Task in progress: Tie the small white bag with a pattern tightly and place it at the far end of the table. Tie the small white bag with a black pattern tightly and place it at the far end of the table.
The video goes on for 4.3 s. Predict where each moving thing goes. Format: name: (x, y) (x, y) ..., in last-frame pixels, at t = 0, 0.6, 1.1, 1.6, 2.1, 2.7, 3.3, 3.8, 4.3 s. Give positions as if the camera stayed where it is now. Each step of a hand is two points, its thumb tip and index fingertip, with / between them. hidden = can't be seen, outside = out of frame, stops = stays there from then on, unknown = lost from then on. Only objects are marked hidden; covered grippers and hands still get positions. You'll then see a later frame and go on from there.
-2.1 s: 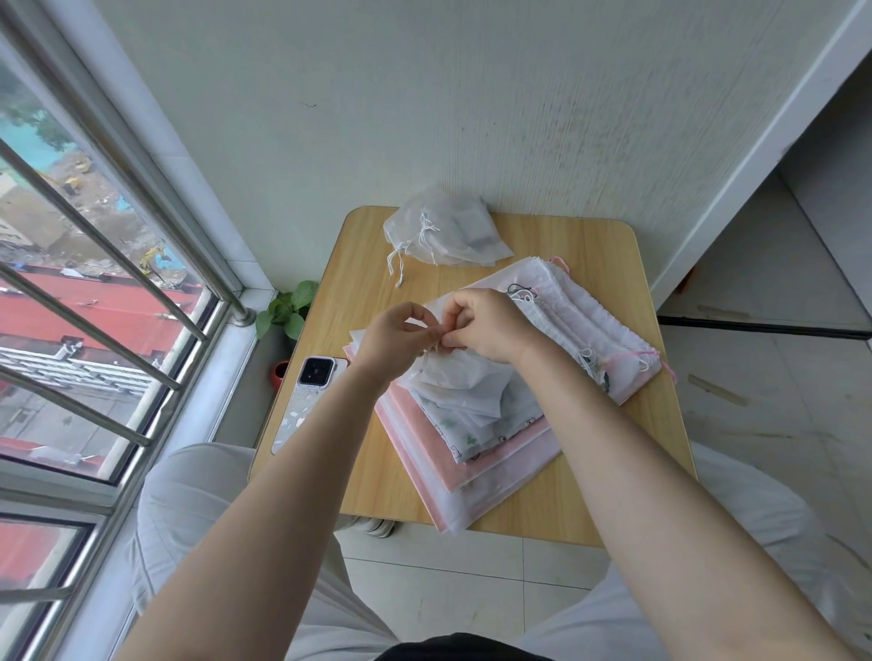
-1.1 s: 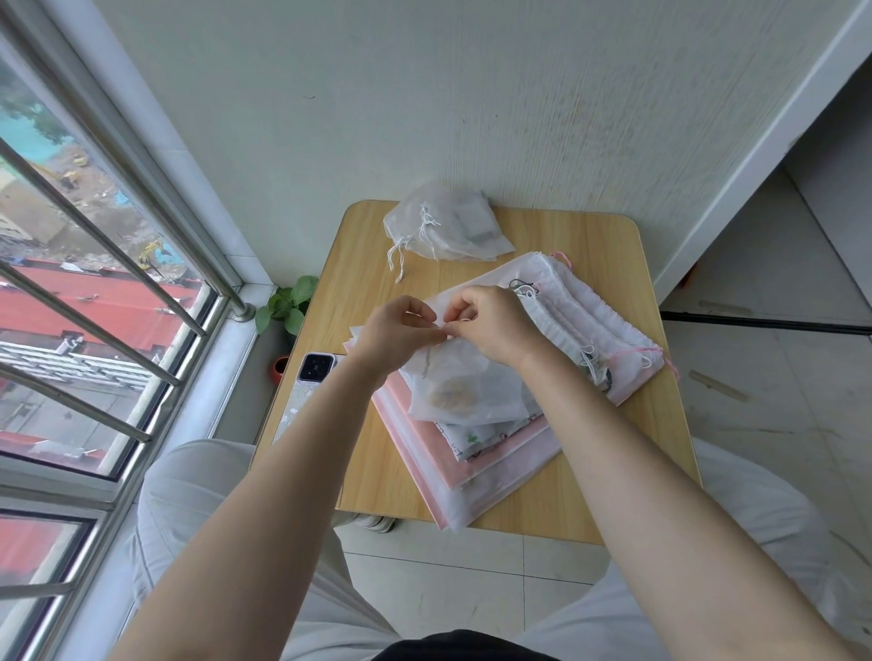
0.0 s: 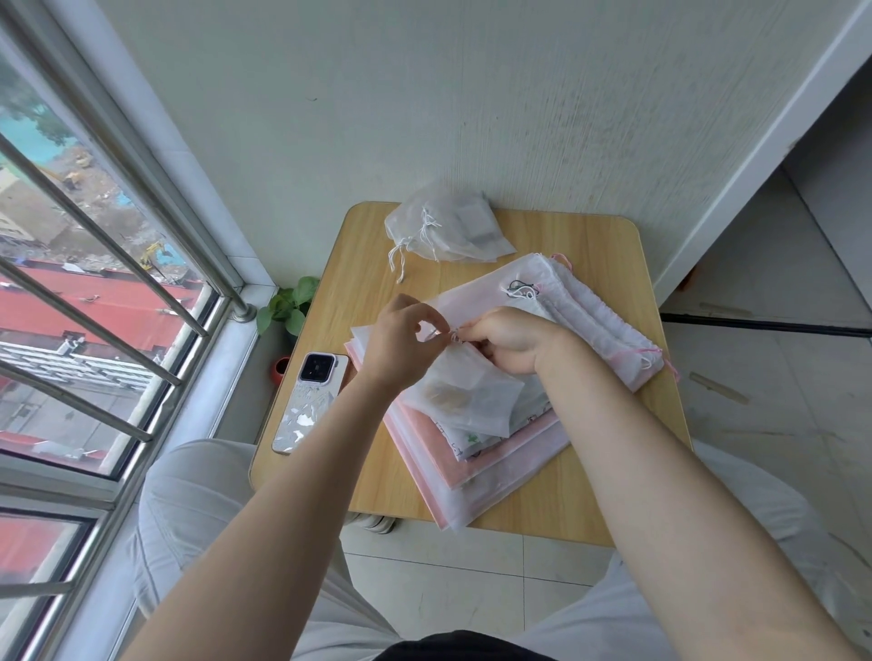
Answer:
small white drawstring bag with tan item: (462, 388) (460, 388) (462, 383) (460, 379) (466, 355) (441, 215) (440, 221) (433, 225) (433, 225)
left hand: (448, 336)/(445, 331) (452, 328)/(444, 340) (433, 329)/(425, 339) (419, 330)/(412, 346) (437, 298)/(428, 304) (403, 227)/(409, 226) (426, 249)/(422, 217) (474, 325)/(474, 323) (460, 293)/(463, 311)
right hand: (450, 337)/(442, 345) (459, 340)/(453, 334) (453, 327)/(458, 330) (487, 315)/(497, 320) (476, 270)/(484, 276) (478, 182)/(489, 149) (467, 244)/(463, 241) (553, 311)/(550, 303) (472, 305)/(469, 306)

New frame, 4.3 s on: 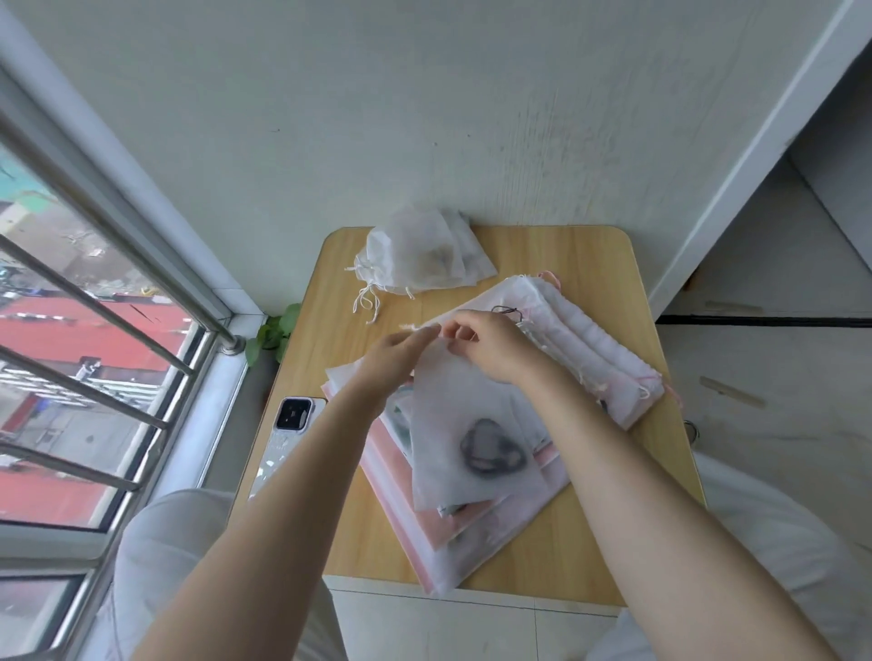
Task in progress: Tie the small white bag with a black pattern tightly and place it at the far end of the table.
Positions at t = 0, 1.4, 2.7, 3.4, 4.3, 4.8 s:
small white drawstring bag with black cable: (470, 429) (427, 488) (446, 485) (454, 493) (463, 498) (470, 502)
left hand: (436, 330)/(442, 348) (363, 333)/(379, 344) (373, 333)/(391, 348) (425, 378)/(439, 381) (442, 382)/(454, 389) (471, 392)/(474, 405)
right hand: (451, 341)/(448, 343) (458, 355)/(441, 355) (432, 361)/(440, 372) (425, 314)/(415, 326) (440, 298)/(414, 286) (449, 302)/(424, 290)

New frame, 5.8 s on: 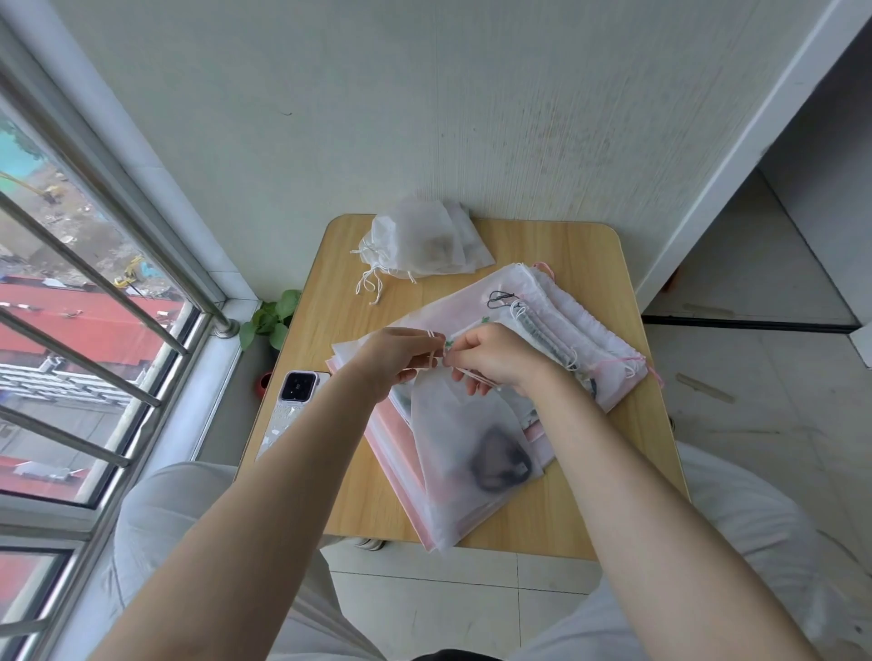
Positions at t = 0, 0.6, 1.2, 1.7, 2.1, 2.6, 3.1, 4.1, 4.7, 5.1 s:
left hand: (439, 345)/(443, 344) (435, 357)/(435, 345) (445, 343)/(448, 340) (450, 346)/(446, 343) (438, 340)/(443, 352) (415, 343)/(421, 350) (417, 342)/(435, 320) (416, 356)/(414, 369) (428, 329)/(445, 328) (450, 342)/(447, 351)
right hand: (447, 360)/(449, 364) (454, 367)/(460, 380) (447, 356)/(438, 356) (465, 332)/(460, 335) (488, 299)/(490, 314) (483, 323)/(491, 322) (450, 362)/(450, 358) (462, 356)/(469, 365) (452, 342)/(459, 352) (457, 354)/(463, 363)

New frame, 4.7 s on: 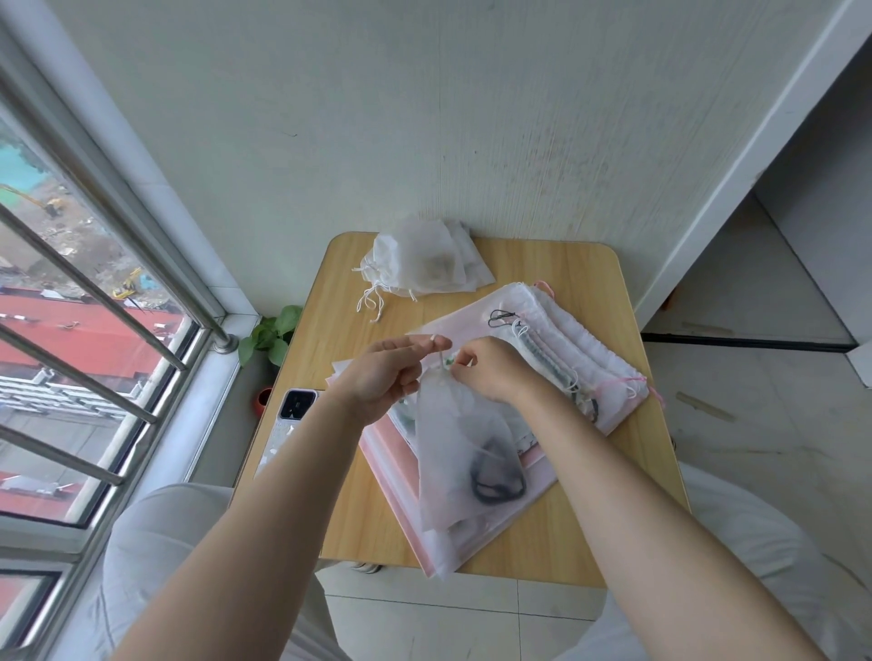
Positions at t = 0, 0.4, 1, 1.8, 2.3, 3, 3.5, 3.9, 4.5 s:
left hand: (430, 348)/(447, 348) (451, 362)/(449, 370) (439, 361)/(441, 381) (450, 358)/(440, 351) (456, 353)/(438, 356) (462, 357)/(463, 350) (464, 363)/(452, 354) (461, 363)/(460, 359) (435, 360)/(429, 381)
right hand: (453, 362)/(460, 371) (458, 374)/(465, 383) (446, 367)/(438, 356) (449, 380)/(461, 362) (454, 370)/(465, 358) (472, 349)/(462, 353) (470, 361)/(461, 367) (462, 362)/(457, 366) (480, 360)/(492, 367)

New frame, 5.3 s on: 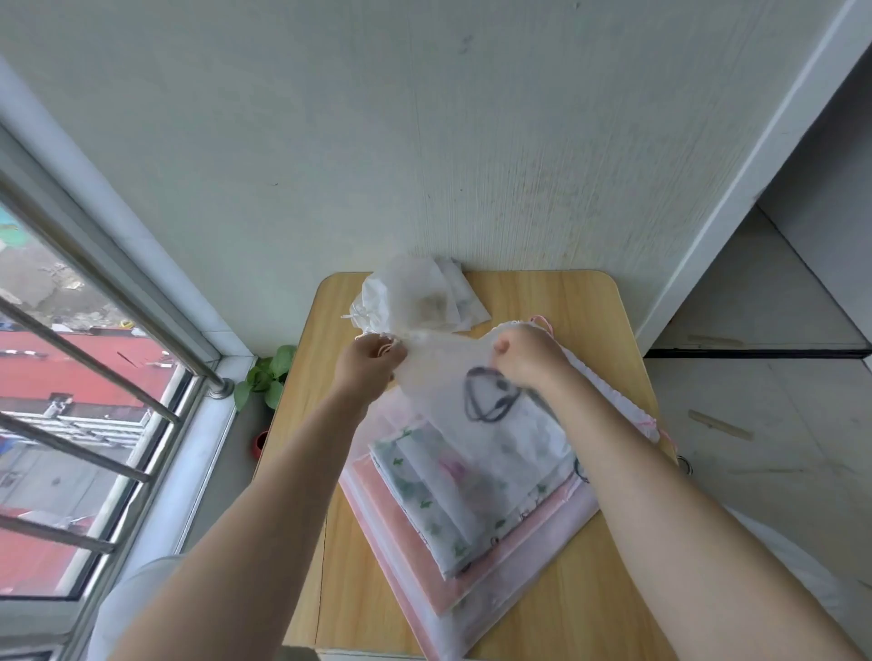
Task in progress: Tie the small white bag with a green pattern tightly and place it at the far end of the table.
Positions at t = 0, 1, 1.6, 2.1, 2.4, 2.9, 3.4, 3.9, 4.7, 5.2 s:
small white drawstring bag with black cable: (463, 384) (413, 293) stops
small white drawstring bag with pink item: (484, 466) (487, 455) (466, 497) (452, 485) (457, 492) (469, 511) (476, 502) (481, 527) (453, 502) (452, 510)
left hand: (401, 347)/(397, 357) (467, 398)/(475, 401) (416, 396)/(420, 411) (358, 390)/(381, 389) (350, 388)/(369, 390) (344, 392)/(357, 406) (425, 399)/(404, 436) (385, 354)/(412, 385) (432, 402)/(410, 443) (432, 395)/(444, 409)
right hand: (502, 353)/(502, 367) (538, 395)/(527, 395) (445, 399)/(454, 398) (494, 387)/(510, 406) (526, 399)/(523, 414) (519, 380)/(526, 387) (466, 402)/(494, 416) (445, 449)/(496, 439) (441, 423)/(491, 428) (439, 444)/(463, 446)

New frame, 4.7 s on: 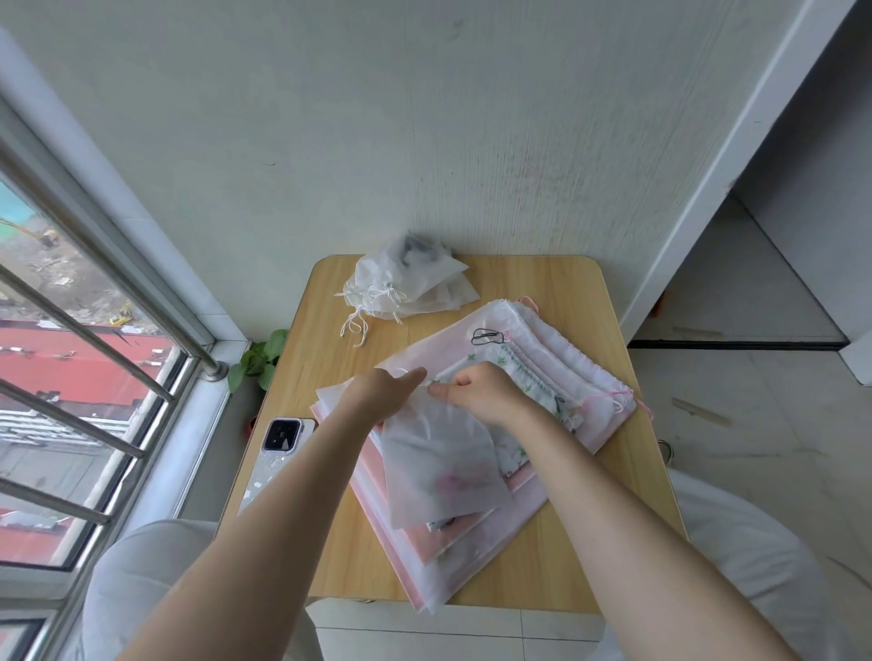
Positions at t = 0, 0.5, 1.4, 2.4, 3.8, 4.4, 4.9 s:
small white drawstring bag with pink item: (439, 461) (438, 467) (461, 475) (465, 474) (461, 469) stops
left hand: (420, 370)/(399, 408) (420, 362)/(432, 374) (443, 382)/(458, 405) (435, 380)/(444, 385) (439, 386)/(435, 376) (428, 372)/(428, 391) (403, 378)/(406, 388)
right hand: (429, 387)/(475, 390) (427, 406)/(449, 408) (464, 378)/(443, 377) (441, 393)/(455, 401) (439, 389)/(441, 390) (484, 344)/(473, 342) (461, 397)/(469, 399)

